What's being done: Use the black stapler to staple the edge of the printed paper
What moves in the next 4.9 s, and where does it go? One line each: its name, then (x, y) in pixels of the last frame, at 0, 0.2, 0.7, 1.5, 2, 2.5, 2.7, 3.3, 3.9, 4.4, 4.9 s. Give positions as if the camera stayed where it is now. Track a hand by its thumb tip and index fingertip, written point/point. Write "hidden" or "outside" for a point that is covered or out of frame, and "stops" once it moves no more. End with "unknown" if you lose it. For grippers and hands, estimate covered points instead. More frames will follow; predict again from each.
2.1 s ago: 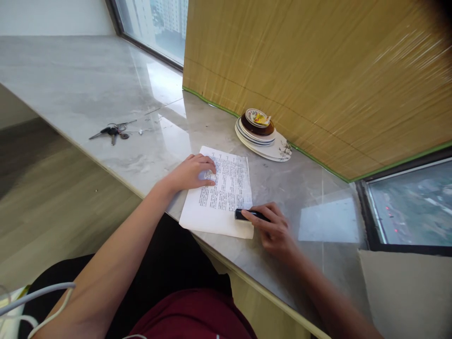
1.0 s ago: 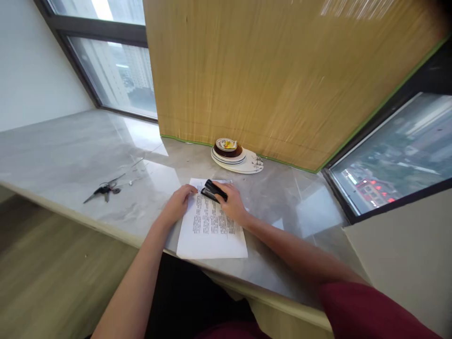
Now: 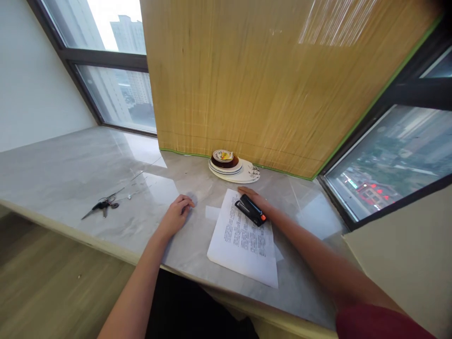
black stapler: (251, 210) (265, 218) (207, 204) (224, 210) (222, 210) (221, 208) (221, 209) (221, 209) (225, 206) stops
printed paper sheets: (244, 237) (260, 248) (198, 232) (216, 240) stops
left hand: (189, 207)/(194, 209) (189, 207)/(195, 209) (161, 201)/(165, 199) (197, 219)/(200, 214) (204, 217)/(203, 207) (204, 215)/(204, 210) (204, 215)/(204, 210) (193, 201)/(196, 195) (196, 211)/(202, 207) (207, 214)/(207, 207) (219, 218)/(217, 210)
right hand: (243, 199)/(238, 192) (255, 206)/(248, 197) (201, 192)/(196, 187) (223, 195)/(219, 189) (226, 214)/(223, 204) (237, 202)/(237, 212) (237, 203)/(240, 214) (225, 214)/(222, 209) (227, 210)/(225, 205) (224, 216)/(224, 206) (234, 212)/(225, 212)

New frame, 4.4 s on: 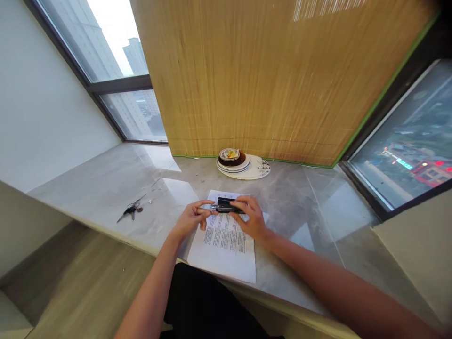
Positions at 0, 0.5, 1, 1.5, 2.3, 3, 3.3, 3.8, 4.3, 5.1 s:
black stapler: (230, 205) (227, 203) (232, 207) (232, 207) (239, 206) stops
small strip of staples: hidden (223, 208) (261, 188) stops
small strip of staples: hidden hidden hidden hidden hidden hidden (207, 194) (209, 197) (212, 203) (212, 204)
left hand: (214, 212)/(215, 205) (224, 215)/(224, 207) (204, 185)/(209, 180) (198, 190)/(204, 187) (209, 194)/(213, 196) (204, 191)/(209, 190) (211, 195)/(210, 191) (212, 195)/(215, 193) (218, 208)/(219, 200) (216, 206)/(217, 204)
right hand: (231, 213)/(229, 203) (238, 209)/(229, 210) (262, 189)/(259, 189) (240, 198)/(238, 193) (236, 207)/(235, 198) (238, 203)/(237, 195) (237, 204)/(236, 196) (237, 206)/(235, 198) (236, 207)/(234, 199) (238, 206)/(237, 197)

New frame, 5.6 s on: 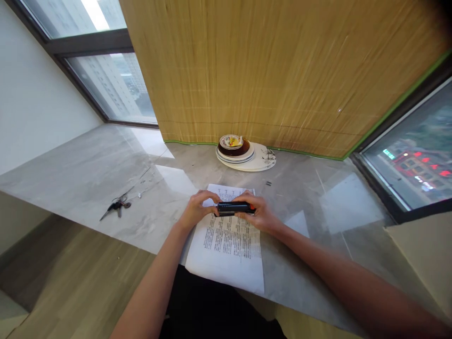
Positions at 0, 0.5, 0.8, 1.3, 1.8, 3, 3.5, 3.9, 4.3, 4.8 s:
black stapler: (235, 208) (235, 210) (269, 217) (291, 225) (232, 213) (252, 217) (250, 211) (249, 211) (251, 213) (252, 215)
printed paper sheets: (228, 236) (228, 236) (264, 247) (293, 254) (232, 238) (252, 245) stops
left hand: (222, 209)/(219, 202) (203, 191)/(205, 192) (200, 187)/(206, 193) (191, 183)/(199, 190) (172, 182)/(180, 188) (219, 215)/(223, 208) (221, 215)/(224, 208) (229, 222)/(229, 213) (219, 201)/(222, 194) (221, 203)/(230, 205)
right hand: (235, 214)/(232, 203) (236, 218)/(234, 206) (272, 227)/(269, 213) (277, 206)/(270, 189) (218, 196)/(216, 182) (261, 228)/(257, 213) (263, 214)/(266, 209) (265, 213)/(269, 213) (256, 218)/(255, 205) (267, 232)/(256, 230)

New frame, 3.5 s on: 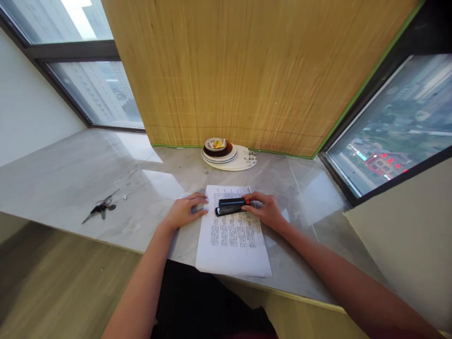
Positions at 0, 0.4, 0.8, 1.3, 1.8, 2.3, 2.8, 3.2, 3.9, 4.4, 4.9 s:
small strip of staples: hidden hidden hidden hidden hidden hidden hidden (206, 208) (210, 210) (230, 220) (264, 188)
left hand: (206, 212)/(209, 205) (213, 218)/(213, 210) (201, 196)/(205, 190) (205, 200)/(214, 202) (209, 204)/(216, 203) (212, 205)/(216, 207) (209, 202)/(216, 205) (209, 204)/(215, 203) (220, 214)/(216, 210) (241, 225)/(234, 222) (200, 181)/(205, 173)
right hand: (243, 207)/(245, 203) (244, 206)/(248, 207) (237, 212)/(236, 200) (245, 222)/(235, 220) (245, 225)/(238, 226) (247, 227)/(231, 235) (247, 225)/(232, 228) (245, 226)/(231, 229) (236, 213)/(239, 200) (239, 229)/(235, 227) (267, 189)/(265, 190)

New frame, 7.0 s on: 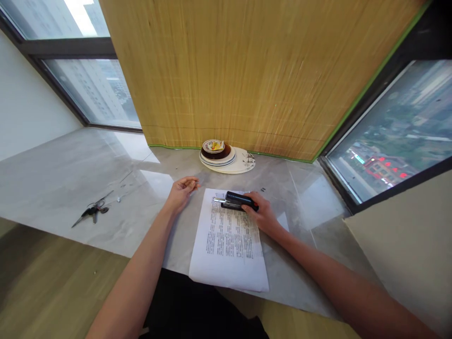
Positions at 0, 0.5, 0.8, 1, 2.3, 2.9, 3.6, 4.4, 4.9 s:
black stapler: (240, 202) (241, 201) (240, 203) (240, 204) (263, 209) (285, 266) (274, 259) (269, 261) (292, 257)
left hand: (198, 182)/(197, 180) (214, 197)/(215, 184) (220, 205)/(222, 195) (221, 206)/(221, 202) (228, 219)/(234, 206) stops
right hand: (243, 205)/(242, 199) (243, 204)/(242, 197) (243, 205)/(241, 200) (243, 205)/(241, 200) (265, 211)/(265, 204) (289, 270)/(282, 258) (276, 262)/(262, 251) (278, 266)/(251, 252) (298, 261)/(283, 244)

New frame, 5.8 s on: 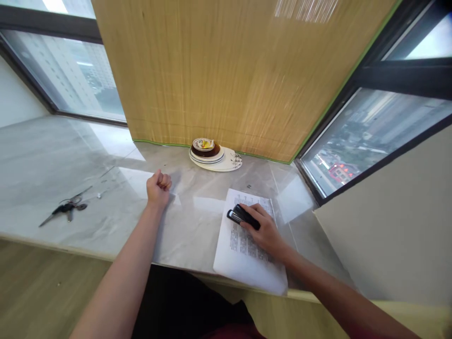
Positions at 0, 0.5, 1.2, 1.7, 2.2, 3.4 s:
black stapler: (243, 218) (241, 221) (174, 206) (208, 213) (215, 200) (218, 197)
printed paper sheets: (250, 240) (247, 242) (179, 225) (211, 234) stops
left hand: (162, 169)/(157, 186) (153, 169)/(149, 186) (99, 176)/(116, 193) (194, 198)/(196, 193) (193, 199)/(197, 196) (181, 193)/(190, 182)
right hand: (246, 220)/(242, 205) (233, 200)/(234, 188) (173, 190)/(174, 177) (211, 191)/(204, 189) (221, 201)/(216, 193) (222, 201)/(216, 198)

